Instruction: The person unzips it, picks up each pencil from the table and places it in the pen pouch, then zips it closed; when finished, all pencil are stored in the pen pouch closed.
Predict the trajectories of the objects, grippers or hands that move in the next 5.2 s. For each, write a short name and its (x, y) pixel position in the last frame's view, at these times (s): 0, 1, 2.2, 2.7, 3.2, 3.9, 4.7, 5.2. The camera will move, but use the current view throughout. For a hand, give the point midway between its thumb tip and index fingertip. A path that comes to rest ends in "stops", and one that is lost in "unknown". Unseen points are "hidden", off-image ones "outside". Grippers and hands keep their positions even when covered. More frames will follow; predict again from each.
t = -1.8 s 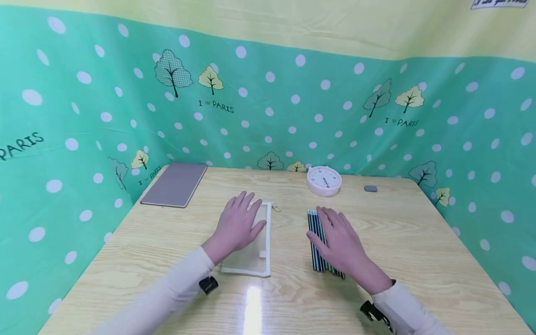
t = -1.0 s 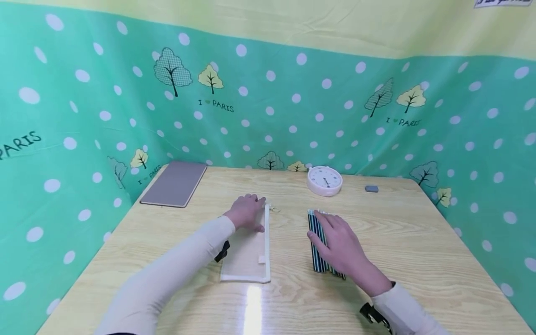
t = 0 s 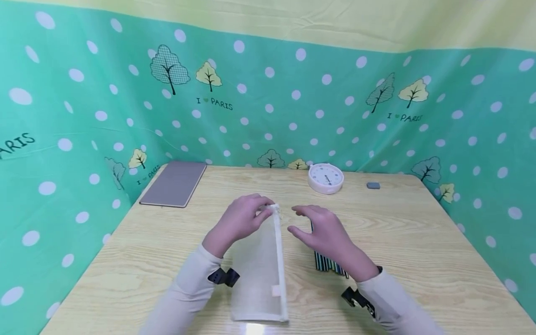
white mesh zipper pen pouch: (260, 266) (261, 271) (253, 233) (264, 228) (277, 228) (270, 216) (261, 230) (260, 231)
left hand: (270, 210) (273, 214) (224, 175) (235, 178) (261, 182) (255, 216) (248, 221) (246, 224)
right hand: (288, 220) (282, 215) (292, 268) (285, 249) (282, 245) (292, 217) (336, 223) (343, 209)

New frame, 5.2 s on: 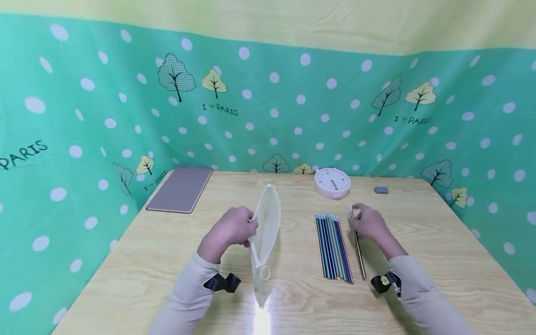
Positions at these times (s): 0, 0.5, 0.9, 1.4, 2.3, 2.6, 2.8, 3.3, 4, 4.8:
black pencil: (358, 244) (321, 201) (298, 205) (286, 218) (272, 229) (267, 232) stops
right hand: (351, 214) (341, 173) (318, 178) (298, 186) (271, 208) (269, 211) (270, 213) (296, 204) (340, 236) (341, 225)

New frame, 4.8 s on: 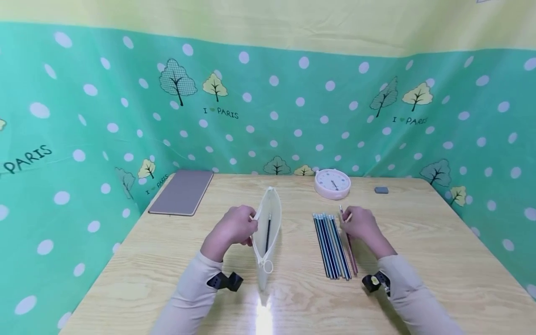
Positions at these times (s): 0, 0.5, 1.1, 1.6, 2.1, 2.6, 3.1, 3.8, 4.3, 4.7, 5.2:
red pencil: (348, 242) (319, 197) (301, 194) (279, 214) (275, 221) (274, 223) (272, 223) (270, 228) (265, 231) stops
right hand: (342, 225) (322, 183) (305, 184) (280, 199) (272, 213) (270, 219) (268, 221) (266, 222) (304, 212) (337, 231) (337, 230)

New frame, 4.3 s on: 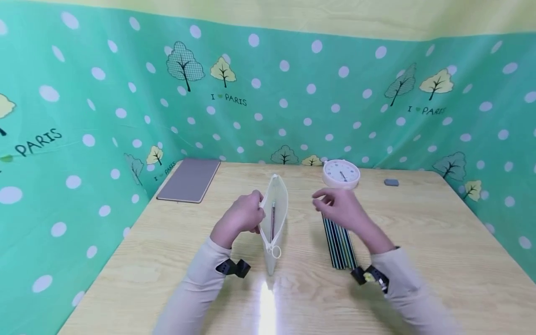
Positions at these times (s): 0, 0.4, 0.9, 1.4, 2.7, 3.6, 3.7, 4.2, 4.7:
dark blue pencil: (349, 238) (349, 238) (352, 239) (346, 203) (285, 206) (283, 209) stops
right hand: (312, 203) (345, 223) (344, 222) (347, 183) (287, 190) (280, 197) (279, 200) (275, 206) (273, 209)

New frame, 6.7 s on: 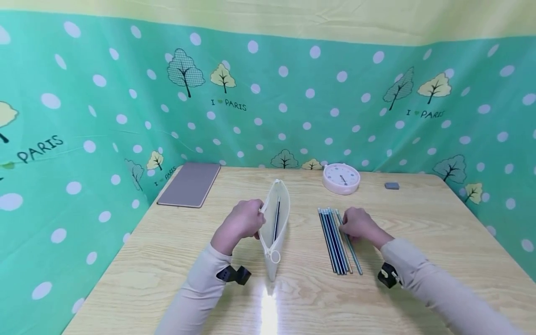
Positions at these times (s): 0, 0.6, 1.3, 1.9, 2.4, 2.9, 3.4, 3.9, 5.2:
light blue pencil: (350, 244) (319, 189) (293, 203) (282, 208) (277, 214) (275, 216) (276, 224) stops
yellow pencil: (343, 242) (343, 242) (343, 242) (343, 242) (343, 242) (343, 242) (343, 242) (343, 242) (316, 191)
right hand: (342, 231) (323, 175) (297, 187) (279, 200) (272, 215) (271, 218) (303, 198) (342, 230) (321, 181)

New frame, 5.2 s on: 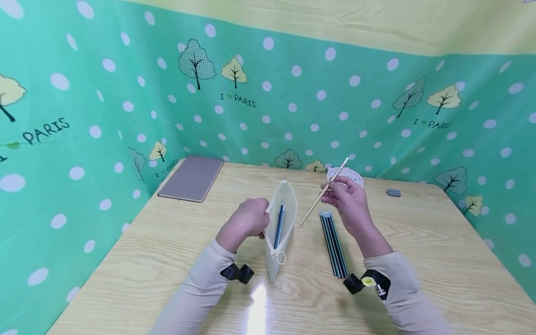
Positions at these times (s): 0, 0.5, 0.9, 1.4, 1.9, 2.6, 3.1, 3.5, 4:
yellow pencil: (323, 193) (319, 191) (314, 191) (301, 200) (290, 207) (288, 212) (282, 220) (279, 225) (279, 225)
right hand: (328, 183) (324, 179) (321, 181) (304, 189) (291, 199) (286, 211) (287, 213) (318, 208) (336, 231)

